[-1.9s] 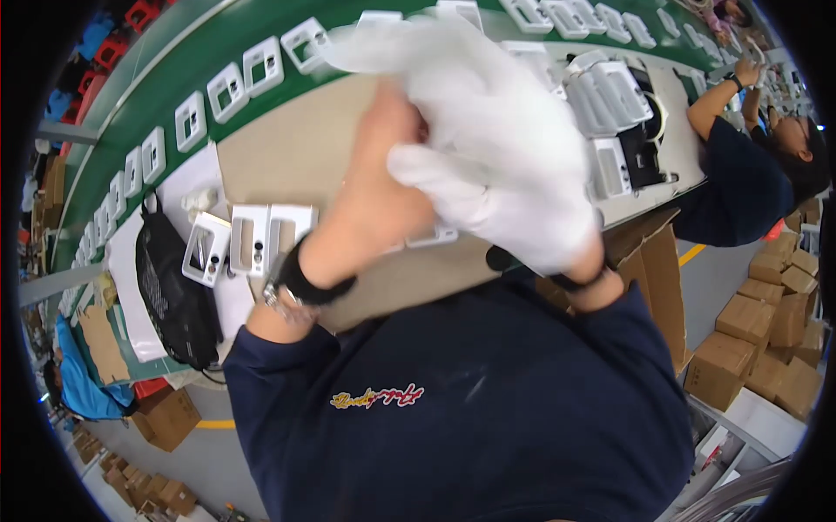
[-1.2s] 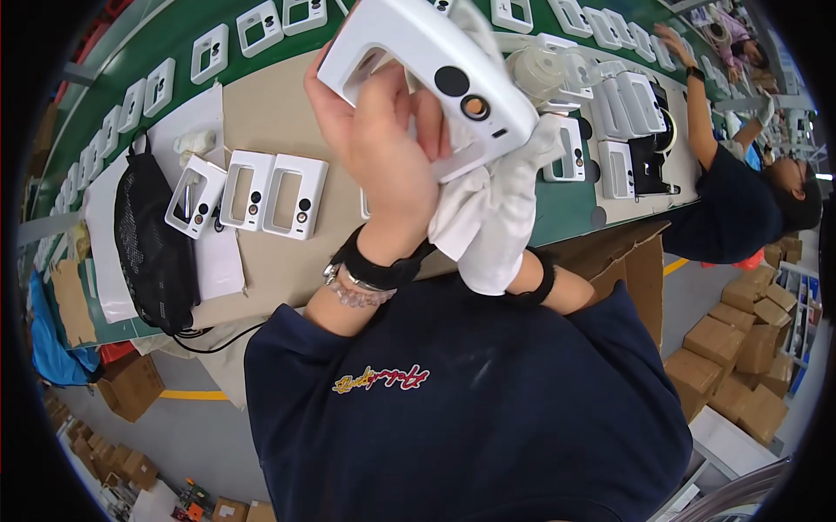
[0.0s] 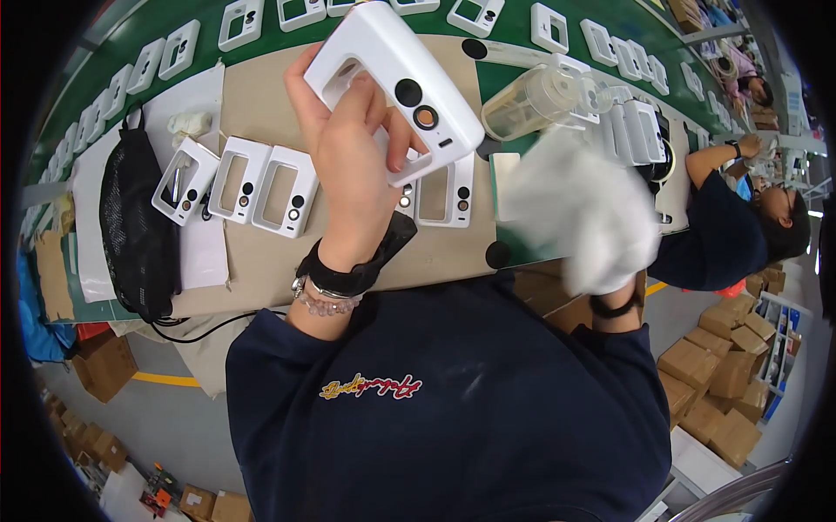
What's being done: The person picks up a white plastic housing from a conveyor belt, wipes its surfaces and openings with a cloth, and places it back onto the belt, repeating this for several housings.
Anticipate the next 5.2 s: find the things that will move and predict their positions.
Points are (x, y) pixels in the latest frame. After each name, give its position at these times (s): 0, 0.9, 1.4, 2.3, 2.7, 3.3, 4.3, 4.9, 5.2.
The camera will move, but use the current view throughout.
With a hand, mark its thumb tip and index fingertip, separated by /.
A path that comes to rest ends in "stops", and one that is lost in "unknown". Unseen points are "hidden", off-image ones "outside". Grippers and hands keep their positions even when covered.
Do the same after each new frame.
white cleaning cloth: (575, 202) (580, 102) (592, 159) (592, 203) (473, 264) (538, 224) (588, 164) (597, 194) (589, 172)
white plastic housing: (392, 91) (424, 135) (441, 150) (420, 133) (466, 167) (472, 162) outside outside outside
white plastic housing: (240, 23) (240, 23) (240, 23) (240, 23) (240, 23) (240, 23) (240, 23) (240, 23) outside
left hand: (358, 84)/(340, 54) (391, 102)/(385, 63) (412, 121)/(412, 76) (384, 106)/(377, 61) (434, 130)/(424, 50) (441, 117)/(441, 58) outside outside outside/(336, 2)
right hand: (546, 217)/(545, 167) (569, 96)/(583, 76) (655, 106)/(612, 87) (599, 210)/(573, 156) (472, 237)/(464, 201) (504, 211)/(475, 137) (581, 147)/(579, 115) (596, 161)/(576, 151) (587, 149)/(556, 128)

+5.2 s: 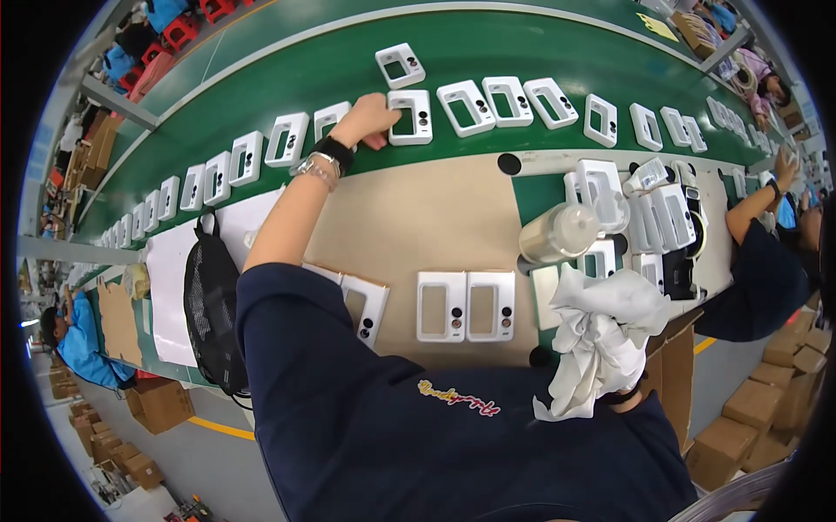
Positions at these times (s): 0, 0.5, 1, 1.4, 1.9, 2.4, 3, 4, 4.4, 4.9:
white cleaning cloth: (601, 333) (347, 299) (529, 340) (483, 405) (522, 359) (534, 322) (462, 348) (412, 369) (528, 353) (550, 334)
white plastic housing: (409, 117) (356, 363) (418, 473) (439, 492) (466, 381) (469, 307) hidden (393, 252) (400, 66) (470, 76)
white plastic housing: (286, 140) (286, 140) (286, 140) (286, 140) (286, 140) (286, 140) (286, 140) (286, 140) (286, 140) (384, 123)
left hand: (405, 120)/(389, 120) (380, 319)/(367, 288) (427, 441)/(417, 420) (423, 402)/(390, 373) (471, 359)/(450, 331) (483, 257)/(475, 228) (466, 304)/(450, 276) (451, 223)/(444, 200) (386, 57)/(378, 39) (371, 115)/(366, 88)
right hand: (602, 313)/(578, 296) (375, 318)/(371, 273) (508, 341)/(496, 327) (458, 421)/(451, 373) (530, 317)/(488, 304) (520, 333)/(501, 305) (424, 366)/(418, 296) (458, 373)/(427, 351) (525, 376)/(500, 350) (546, 326)/(531, 327)

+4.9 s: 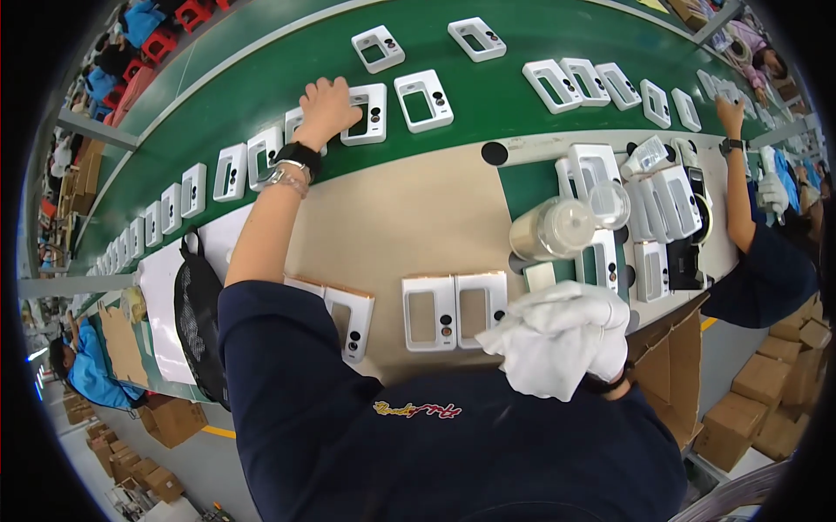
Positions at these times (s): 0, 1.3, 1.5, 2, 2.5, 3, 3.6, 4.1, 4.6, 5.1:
white cleaning cloth: (555, 337) (475, 321) (509, 305) (476, 351) (483, 264) (513, 319) (591, 325) (454, 326) (478, 302) (440, 344)
white plastic housing: (364, 114) (398, 308) (437, 304) (401, 305) (390, 318) (434, 109) (508, 97) stops
white plastic housing: (300, 128) (300, 128) (300, 128) (300, 128) (300, 128) (300, 128) (396, 163) (404, 327) (411, 340) (448, 391)
left hand: (353, 106)/(345, 78) (390, 300)/(346, 286) (427, 299)/(380, 276) (380, 302)/(425, 260) (315, 304)/(379, 261) (445, 76)/(412, 61) (394, 156)/(383, 115) (386, 314)/(349, 278) (387, 332)/(343, 308) (459, 367)/(502, 344)
right hand: (550, 328)/(534, 329) (466, 312)/(476, 263) (467, 315)/(491, 267) (456, 390)/(445, 353) (460, 273)/(459, 254) (511, 329)/(519, 333) (554, 339)/(574, 299) (436, 323)/(441, 273) (479, 292)/(483, 255) (455, 353)/(469, 308)

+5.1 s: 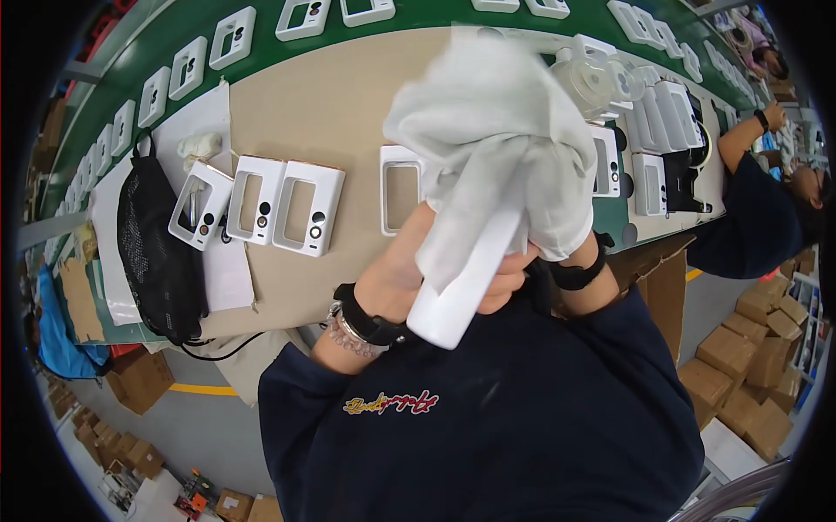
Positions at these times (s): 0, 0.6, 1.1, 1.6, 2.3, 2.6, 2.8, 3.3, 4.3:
white cleaning cloth: (490, 144) (442, 186) (584, 208) (641, 190) (390, 129) (458, 198) (488, 154) (395, 203) (585, 287)
white plastic housing: (464, 268) (429, 90) outside outside stops
white plastic housing: (367, 8) (367, 8) (367, 8) outside (404, 228) (375, 131) (385, 119) (357, 101) outside
left hand: (484, 225)/(528, 210) (391, 43)/(440, 51) outside outside (385, 194)/(356, 108) (327, 126)/(297, 76) (338, 133)/(303, 87) (276, 140)/(351, 89) outside
right hand: (522, 139)/(528, 102) (470, 186)/(472, 138) (581, 232)/(599, 210) (625, 192)/(647, 149) (428, 183)/(393, 153) (434, 206)/(411, 155) (477, 201)/(452, 163) (416, 237)/(404, 172) (580, 312)/(561, 266)

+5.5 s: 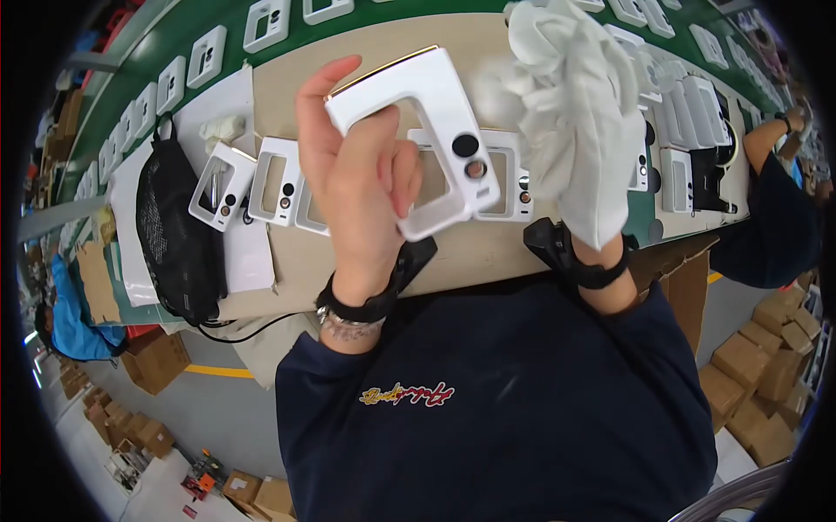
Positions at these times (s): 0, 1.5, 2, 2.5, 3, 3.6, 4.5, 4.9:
white cleaning cloth: (562, 104) (556, 129) (700, 212) (700, 192) (499, 72) (478, 99) (383, 248) (643, 125)
white plastic housing: (415, 141) (467, 251) outside outside stops
white plastic housing: (327, 7) (327, 7) (327, 7) outside (444, 189) (427, 199) (437, 112) (512, 73)
left hand: (372, 146)/(373, 69) (385, 169)/(429, 133) outside outside (450, 169)/(455, 80) (438, 182)/(414, 106) (341, 154)/(414, 134) (410, 34)/(474, 51)
right hand: (520, 97)/(522, 67) (593, 199)/(586, 124) (740, 192)/(714, 160) (738, 212)/(703, 170) (477, 72)/(477, 41) (484, 149)/(481, 91) (417, 230)/(384, 203) (666, 240)/(682, 192)

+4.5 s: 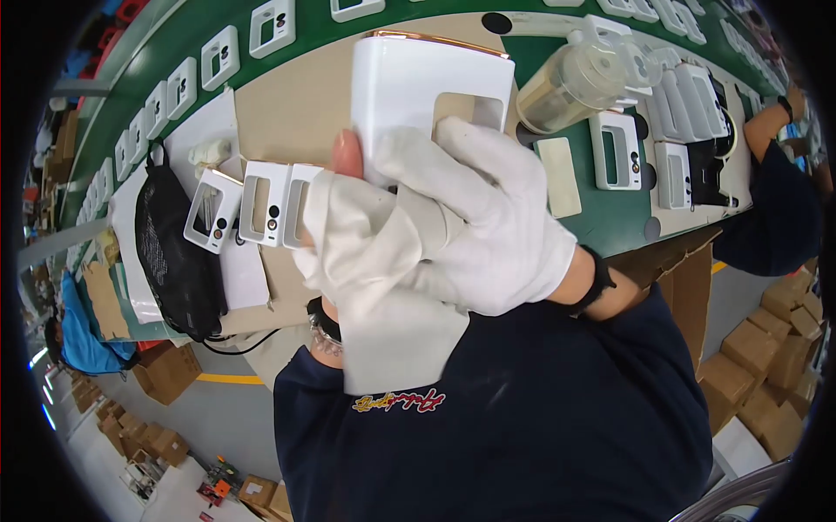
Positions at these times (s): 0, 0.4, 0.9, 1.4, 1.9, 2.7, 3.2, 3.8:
white cleaning cloth: (379, 268) (653, 126) (755, 155) (757, 197) (539, 89) (397, 163) (386, 228) (697, 171)
white plastic housing: (431, 117) (531, 64) outside stops
white plastic housing: (357, 7) (357, 7) (357, 7) outside (398, 206) (348, 147) (338, 153) outside
left hand: (332, 166)/(408, 140) (396, 35)/(470, 49) outside outside (384, 233)/(324, 66) (317, 188)/(251, 152) (265, 176)/(329, 128) outside
right hand: (414, 246)/(378, 222) (675, 250)/(693, 202) (775, 275)/(804, 199) (809, 227)/(781, 112) (546, 50)/(534, 30) (404, 118)/(400, 85) (342, 299)/(287, 274) (765, 169)/(741, 112)

